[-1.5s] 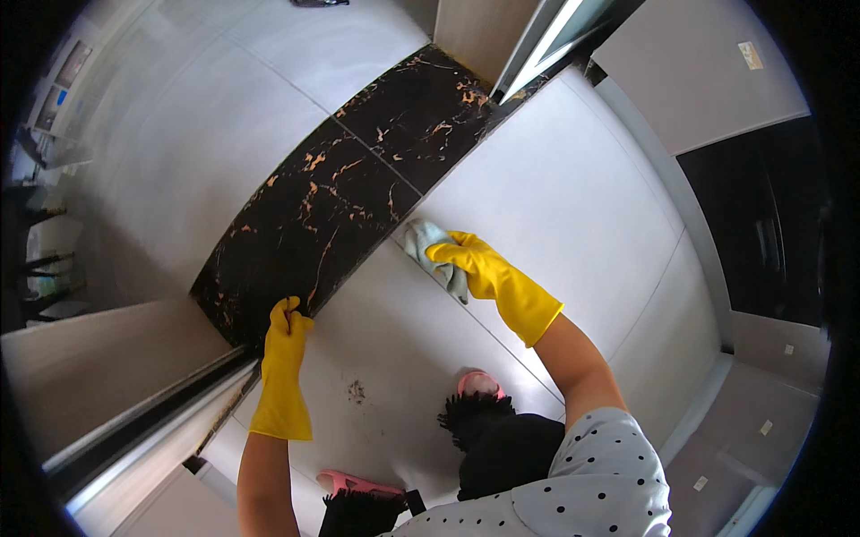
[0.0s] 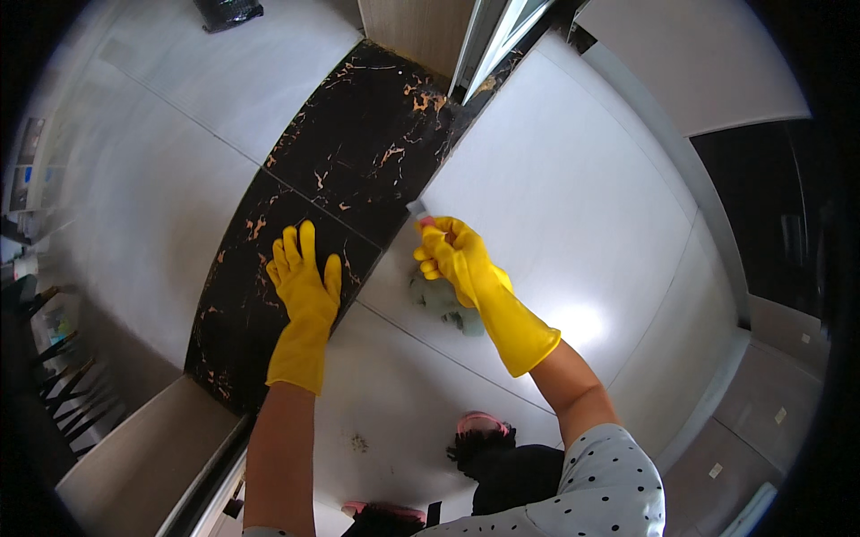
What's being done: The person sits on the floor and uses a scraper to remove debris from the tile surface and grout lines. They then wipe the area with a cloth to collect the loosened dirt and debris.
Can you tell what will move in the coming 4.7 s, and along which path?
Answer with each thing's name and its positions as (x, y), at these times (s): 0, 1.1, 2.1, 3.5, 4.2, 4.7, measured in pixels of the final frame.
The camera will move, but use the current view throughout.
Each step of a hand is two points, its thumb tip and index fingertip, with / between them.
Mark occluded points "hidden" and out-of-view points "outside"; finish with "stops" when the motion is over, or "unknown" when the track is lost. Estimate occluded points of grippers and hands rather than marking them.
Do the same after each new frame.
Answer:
small red-handled scraper: (423, 217) (440, 151) (462, 132) (448, 111) stops
right hand: (426, 234)/(422, 223) (446, 152)/(419, 174) (458, 133)/(438, 143) (460, 108)/(432, 107) (456, 116)/(428, 113) (457, 111)/(429, 104)

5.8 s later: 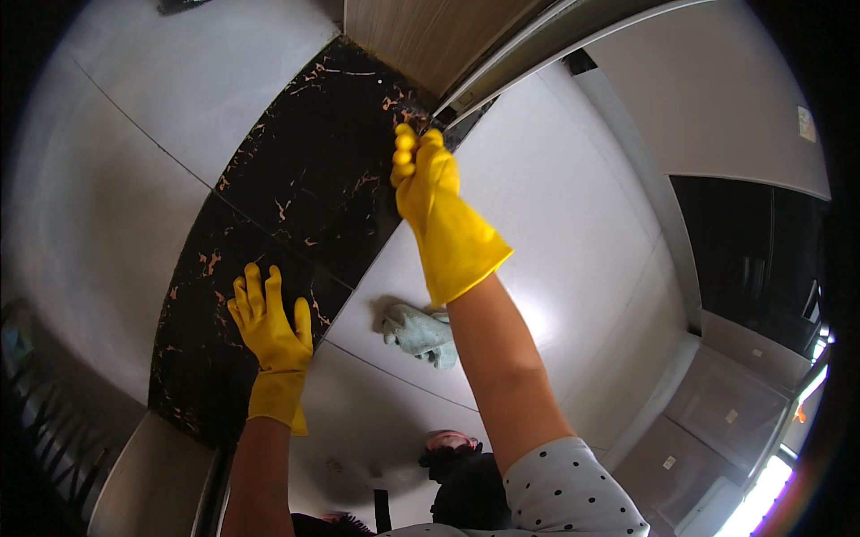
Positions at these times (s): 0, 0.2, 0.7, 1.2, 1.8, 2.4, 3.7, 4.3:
small red-handled scraper: (422, 129) (417, 140) (434, 137) (437, 138) (431, 132) (426, 123) (385, 86) (382, 102)
right hand: (434, 128)/(399, 130) (430, 140)/(399, 139) (442, 141)/(417, 144) (443, 143)/(416, 151) (438, 138)/(412, 144) (434, 127)/(409, 136) (386, 87)/(355, 102) (387, 96)/(361, 109)

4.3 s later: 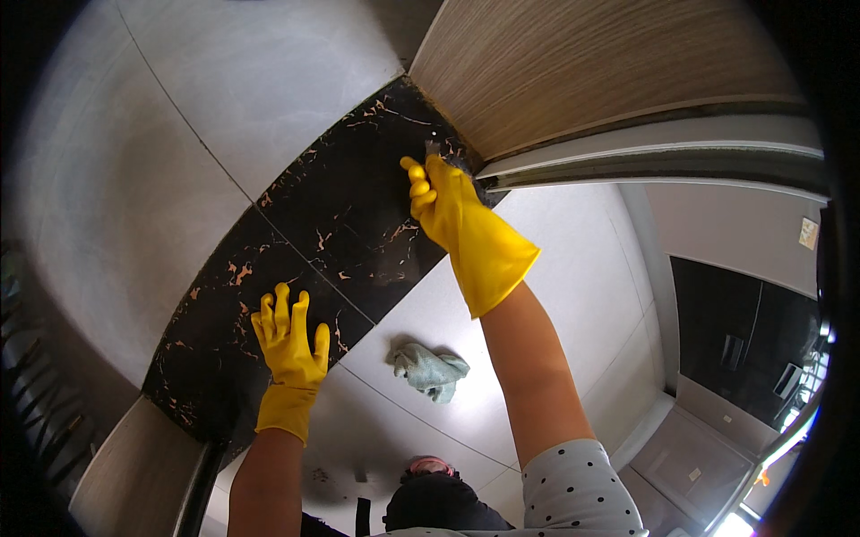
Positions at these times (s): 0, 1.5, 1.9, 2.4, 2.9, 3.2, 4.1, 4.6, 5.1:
small red-handled scraper: (433, 152) (455, 177) (451, 192) (470, 191) (468, 201) (482, 207) (485, 193) (479, 195) (487, 194)
right hand: (439, 147)/(412, 154) (463, 174)/(437, 169) (459, 190)/(424, 192) (477, 194)/(446, 193) (459, 203)/(436, 206) (473, 220)/(480, 212) (480, 199)/(485, 208) (474, 202)/(480, 205) (483, 197)/(488, 201)

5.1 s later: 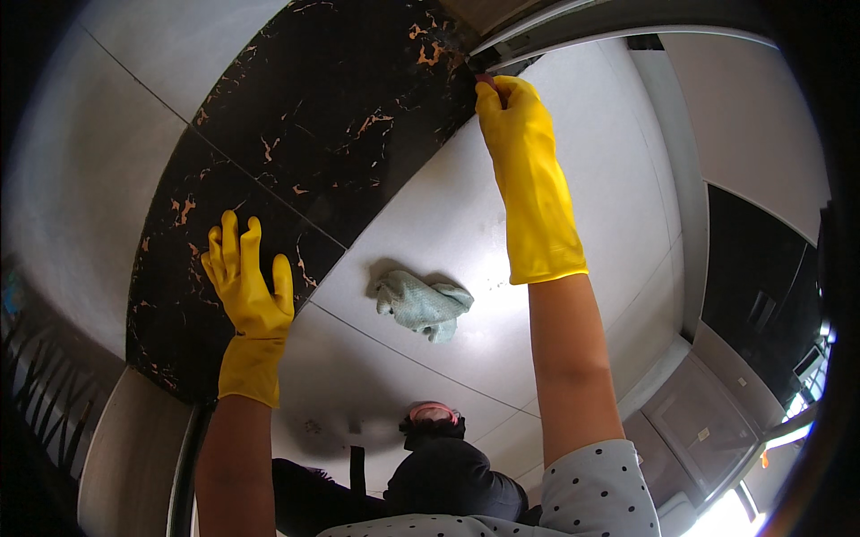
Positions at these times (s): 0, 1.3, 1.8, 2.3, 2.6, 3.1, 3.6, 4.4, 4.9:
right hand: (479, 82)/(487, 89) (479, 82)/(482, 97) (475, 84)/(488, 96) (471, 88)/(481, 87) (474, 90)/(481, 106) (474, 87)/(481, 94) (466, 84)/(481, 84) (465, 84)/(479, 82) (468, 86)/(482, 74)

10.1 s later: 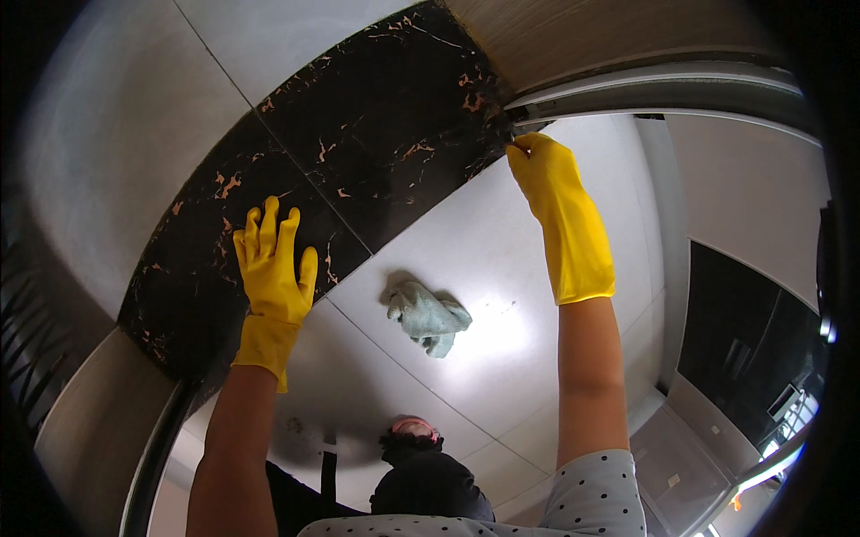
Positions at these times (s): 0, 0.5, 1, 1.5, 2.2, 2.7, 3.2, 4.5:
small red-handled scraper: (511, 140) (513, 127) (508, 122) (503, 125) (503, 122) (513, 122) (510, 130) (506, 116)
right hand: (510, 141)/(516, 138) (506, 133)/(517, 130) (502, 129)/(513, 127) (499, 127)/(507, 127) (495, 126)/(506, 130) (503, 125)/(518, 131) (501, 131)/(517, 136) (499, 123)/(510, 124)

